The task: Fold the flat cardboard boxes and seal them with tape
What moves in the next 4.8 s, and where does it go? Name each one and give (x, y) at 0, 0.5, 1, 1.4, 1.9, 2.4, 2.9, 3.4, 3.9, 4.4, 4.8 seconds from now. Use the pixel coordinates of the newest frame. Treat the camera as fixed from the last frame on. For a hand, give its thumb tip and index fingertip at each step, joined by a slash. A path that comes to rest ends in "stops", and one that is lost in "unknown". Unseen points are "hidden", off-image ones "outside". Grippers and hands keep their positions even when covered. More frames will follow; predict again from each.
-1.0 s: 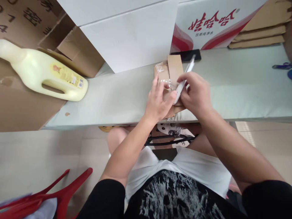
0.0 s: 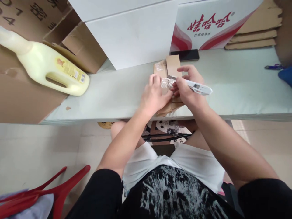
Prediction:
white utility knife: (193, 86) (186, 89) (184, 89) (183, 90) (181, 91) (182, 94) (183, 97) (182, 100) (183, 101) (186, 103) (182, 98)
left hand: (171, 90)/(165, 78) (174, 88)/(164, 71) (165, 83)/(162, 71) (164, 82)/(162, 71) (164, 83)/(162, 71) (164, 83)/(161, 71) (165, 83)/(162, 70) stops
right hand: (177, 78)/(175, 74) (176, 82)/(177, 81) (175, 84)/(178, 82) (173, 85)/(177, 83) (172, 87)/(177, 84) (173, 88)/(178, 86) (173, 91)/(178, 88) (174, 93)/(179, 91) (173, 94)/(179, 93) (175, 95)/(181, 95) (174, 89)/(178, 88)

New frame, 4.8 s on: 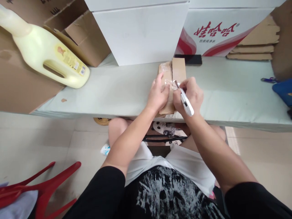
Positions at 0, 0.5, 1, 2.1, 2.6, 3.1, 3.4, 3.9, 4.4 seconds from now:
small brown cardboard box: (172, 84) (172, 83) (172, 84) (172, 85) (173, 85) (171, 88) (167, 88) (163, 94) (164, 102)
white utility knife: (185, 100) (182, 99) (185, 101) (219, 106) (195, 102) (209, 98) stops
left hand: (170, 82)/(165, 72) (169, 83)/(165, 71) (171, 83)/(165, 72) (168, 82)/(164, 72) (176, 94)/(163, 71) (167, 88)/(158, 72) (152, 86)/(150, 87) (141, 103)/(142, 102) (141, 102)/(143, 102)
right hand: (178, 91)/(182, 90) (175, 91)/(179, 91) (176, 94)/(181, 92) (210, 92)/(211, 92) (196, 104)/(196, 94) (180, 98)/(183, 88) (185, 101)/(186, 89) (191, 104)/(189, 98) (187, 112)/(187, 99)

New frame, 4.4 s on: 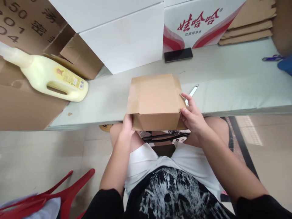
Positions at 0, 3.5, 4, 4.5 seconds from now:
small brown cardboard box: (156, 102) hidden hidden (167, 129)

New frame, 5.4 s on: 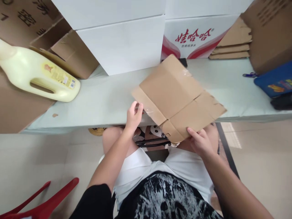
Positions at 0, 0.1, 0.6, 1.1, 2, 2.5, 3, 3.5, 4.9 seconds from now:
small brown cardboard box: (179, 99) (197, 93) outside (250, 46) stops
narrow brown cardboard box: (72, 54) (72, 54) (72, 54) (72, 54) (72, 54) (74, 58) (90, 75) (125, 95) (165, 108)
left hand: (141, 103)/(141, 104) (143, 106)/(142, 103) (149, 113)/(148, 109) (149, 114)/(148, 109) (78, 63)/(62, 56) (64, 54)/(61, 53) (89, 59)/(82, 58) (110, 109)/(113, 108) (141, 120)/(136, 98)
right hand: (187, 127)/(186, 125) (198, 126)/(197, 124) (265, 76)/(283, 72) (216, 78)/(220, 76) (164, 108)/(162, 107) (165, 109)/(163, 107) (165, 108)/(163, 107) (166, 109)/(163, 108) (185, 122)/(181, 111)

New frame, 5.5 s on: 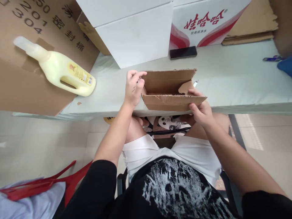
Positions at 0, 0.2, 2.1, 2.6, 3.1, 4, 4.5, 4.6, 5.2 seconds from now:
white utility knife: (195, 84) (195, 84) (195, 84) (195, 84) (195, 84) (195, 84) (199, 90) (200, 92) (190, 93)
left hand: (142, 81)/(147, 75) (146, 77)/(150, 68) (145, 87)/(144, 84) (147, 86)/(155, 94) (147, 95)/(153, 103) (163, 107)/(162, 91) (162, 107)/(163, 93) (163, 107)/(163, 94) (163, 108)/(164, 96)
right hand: (189, 105)/(186, 94) (188, 105)/(186, 94) (201, 99)/(200, 84) (193, 104)/(200, 83) (186, 94)/(198, 76) (195, 91)/(195, 81) (192, 99)/(192, 98) (202, 95)/(202, 93) (192, 96)/(187, 93)

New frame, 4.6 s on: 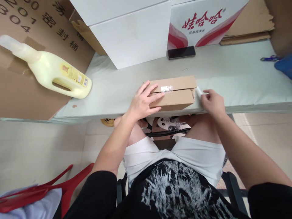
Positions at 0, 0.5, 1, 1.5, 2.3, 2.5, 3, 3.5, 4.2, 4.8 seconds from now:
white utility knife: (199, 92) (191, 95) (200, 84) (191, 79) (187, 83) (184, 83) (183, 84) (184, 85) (188, 85) (189, 84)
left hand: (163, 109)/(163, 96) (163, 110)/(164, 97) (163, 109)/(163, 96) (159, 107)/(164, 96) (162, 111)/(170, 94) stops
right hand: (202, 96)/(202, 93) (194, 98)/(188, 95) (211, 75)/(201, 78) (188, 70)/(194, 75) (183, 76)/(189, 83) (180, 78)/(187, 83) (177, 80)/(184, 85) (178, 80)/(184, 85) (182, 79)/(188, 86) (182, 78)/(189, 87)

